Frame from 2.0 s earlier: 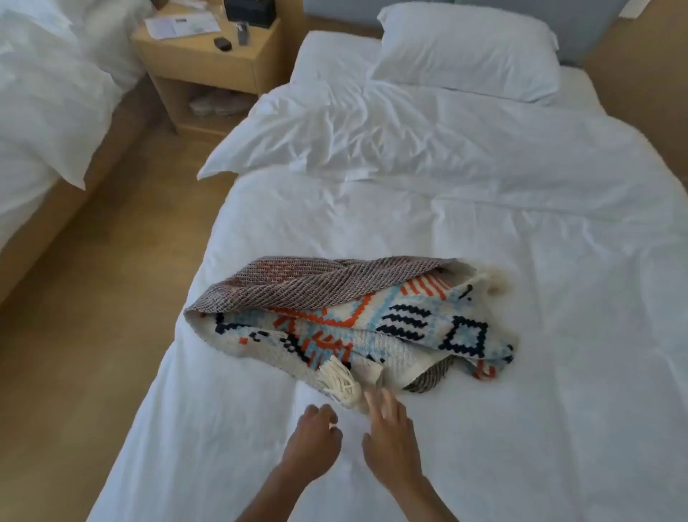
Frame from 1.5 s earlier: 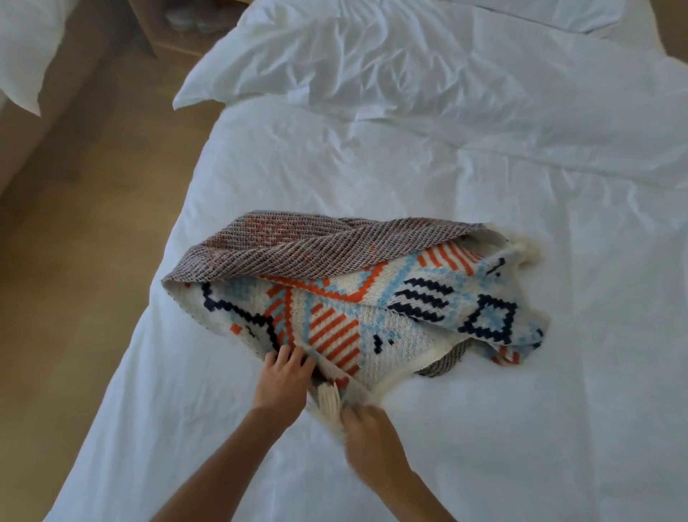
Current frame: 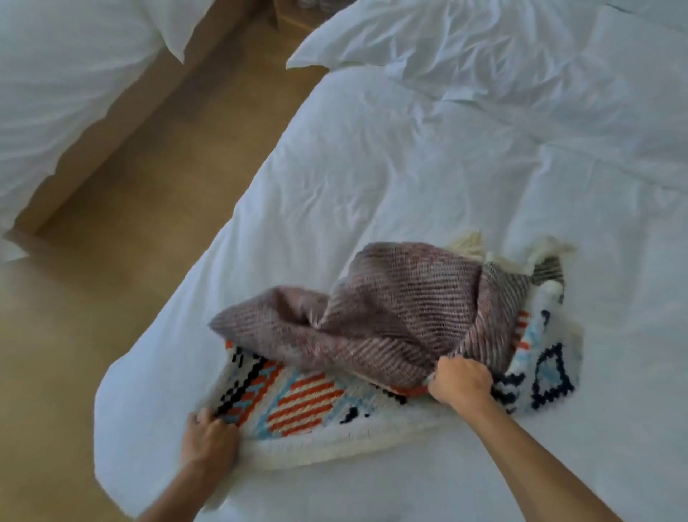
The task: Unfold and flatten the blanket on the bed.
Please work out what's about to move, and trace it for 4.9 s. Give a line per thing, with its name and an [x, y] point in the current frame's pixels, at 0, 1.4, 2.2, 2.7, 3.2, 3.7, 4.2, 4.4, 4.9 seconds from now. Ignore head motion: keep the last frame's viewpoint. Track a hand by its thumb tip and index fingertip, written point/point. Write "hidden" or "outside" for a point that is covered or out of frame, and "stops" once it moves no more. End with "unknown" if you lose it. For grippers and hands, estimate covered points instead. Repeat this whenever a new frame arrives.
patterned knit blanket with tassels: [398, 350] [357, 302] [374, 323] [455, 359] [447, 362] [439, 358] [442, 321] [446, 328] [427, 346]
left hand: [232, 432]/[235, 428] [246, 222]/[234, 222] [292, 299]/[293, 275] [385, 311]/[403, 284] [289, 355]/[301, 317] [340, 308]/[339, 281] [347, 270]/[346, 264] [338, 277]/[343, 268] [310, 265]/[309, 248]
right hand: [434, 375]/[441, 373] [391, 188]/[388, 156] [459, 297]/[464, 285] [597, 423]/[614, 423] [491, 319]/[510, 294] [528, 271]/[524, 268] [448, 249]/[453, 221] [464, 279]/[483, 255] [493, 317]/[510, 316]

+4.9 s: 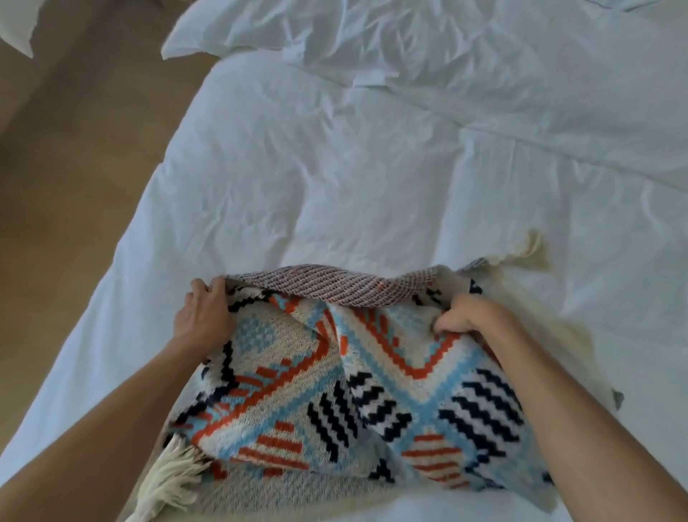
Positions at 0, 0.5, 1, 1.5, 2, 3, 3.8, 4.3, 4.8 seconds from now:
patterned knit blanket with tassels: [371, 382] [344, 363] [328, 302] [344, 294] [355, 303] [381, 333] [377, 359] [375, 369] [364, 347]
left hand: [223, 309]/[220, 286] [211, 296]/[214, 290] [180, 313]/[184, 270] [351, 364]/[338, 319] [248, 349]/[254, 336] [386, 394]/[368, 395] [387, 520]/outside [309, 468]/[302, 443] [226, 467]/[219, 439]
right hand: [438, 333]/[455, 325] [419, 222]/[419, 204] [310, 237]/[302, 228] [455, 275]/[498, 256] [552, 304]/[550, 302] [575, 442]/[566, 429] outside [458, 492]/[444, 453] [365, 520]/[349, 483]

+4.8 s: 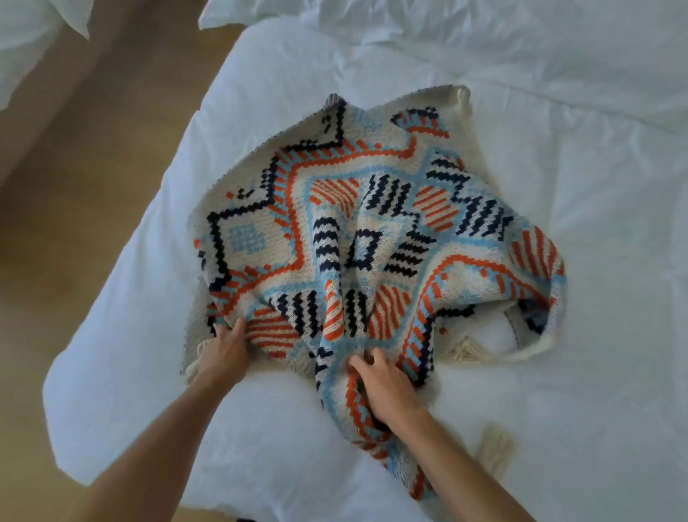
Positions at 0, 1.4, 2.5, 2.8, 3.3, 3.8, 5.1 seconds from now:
patterned knit blanket with tassels: [365, 250] [331, 250] [415, 231] [413, 227] [408, 229] [397, 231] [345, 247]
left hand: [251, 340]/[245, 322] [204, 156]/[209, 124] [340, 153]/[356, 111] [297, 170]/[285, 149] [246, 197]/[238, 199] [257, 286]/[241, 277] [120, 346]/[97, 335]
right hand: [363, 382]/[350, 355] [269, 227]/[267, 217] [557, 217]/[567, 210] [483, 212]/[495, 194] [328, 329]/[325, 304] [304, 335]/[299, 301] [278, 340]/[278, 351]

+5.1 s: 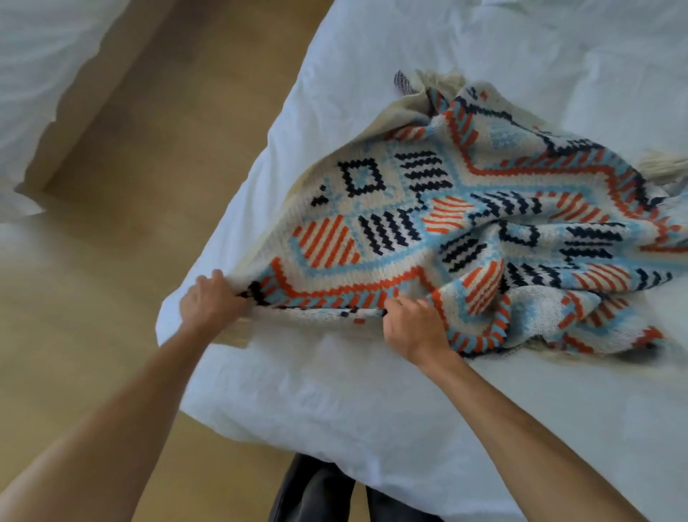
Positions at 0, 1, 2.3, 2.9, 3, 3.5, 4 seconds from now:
patterned knit blanket with tassels: [473, 228] [476, 237] [530, 280] [508, 261] [503, 258] [502, 256] [527, 265]
left hand: [240, 299]/[218, 286] [379, 317]/[383, 311] [638, 468]/[611, 413] [476, 340]/[477, 336] [471, 343]/[474, 335] [477, 345]/[489, 344] [547, 368]/[556, 374]
right hand: [394, 312]/[394, 322] [498, 373]/[493, 363] [629, 420]/[611, 393] [588, 375]/[595, 334] [575, 364]/[581, 322] [606, 343]/[612, 312] [633, 387]/[637, 366]

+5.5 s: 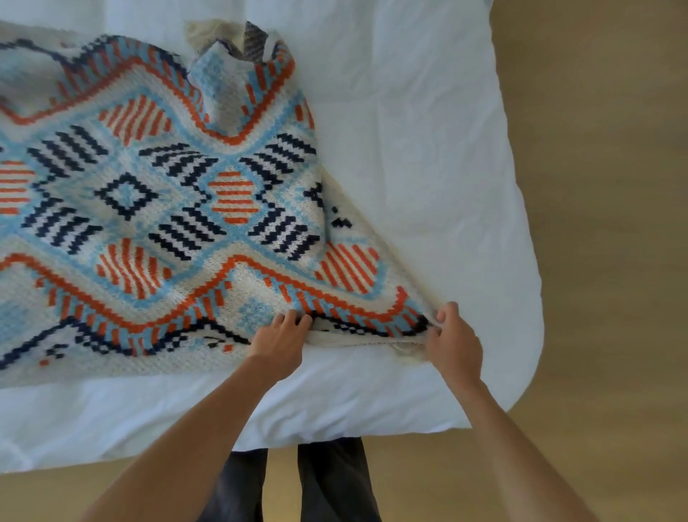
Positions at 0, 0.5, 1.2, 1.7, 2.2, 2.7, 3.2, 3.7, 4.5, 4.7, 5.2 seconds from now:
patterned knit blanket with tassels: [145, 199] [171, 205] [162, 194] [158, 185] [130, 171] [183, 142] [248, 174] [229, 165] [232, 170] [234, 171] [202, 167]
left hand: [293, 336]/[306, 311] [337, 350]/[336, 335] [339, 252]/[342, 245] [314, 150]/[322, 128] [239, 144]/[243, 115] [315, 64]/[325, 49] [339, 53]/[346, 20] [308, 88]/[303, 70] [306, 64]/[298, 48] [313, 83]/[299, 61] [374, 151]/[382, 132]
right hand: [440, 330]/[442, 322] [424, 328]/[431, 329] [404, 265]/[412, 253] [338, 186]/[349, 168] [289, 168]/[294, 158] [389, 108]/[395, 106] [405, 115]/[415, 108] [346, 70]/[325, 35] [354, 69]/[366, 53] [351, 85]/[363, 64] [401, 210]/[415, 192]

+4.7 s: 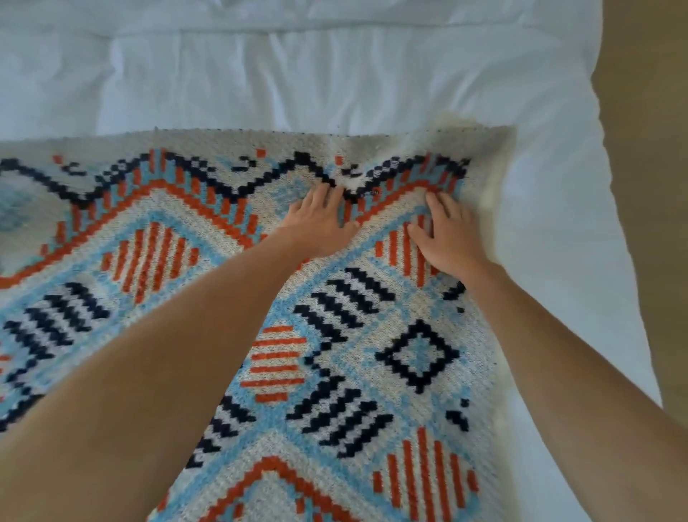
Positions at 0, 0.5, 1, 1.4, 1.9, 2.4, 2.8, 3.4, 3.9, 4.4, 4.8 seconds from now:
patterned knit blanket with tassels: [247, 328] [198, 369] [215, 406] [186, 435] [131, 448] [117, 443] [53, 460] outside outside outside outside
left hand: [358, 220]/[340, 183] [447, 348]/[459, 313] [498, 475]/[507, 463] outside outside outside outside outside outside outside outside
right hand: [410, 223]/[427, 190] [485, 438]/[506, 404] outside outside outside outside outside outside outside outside outside

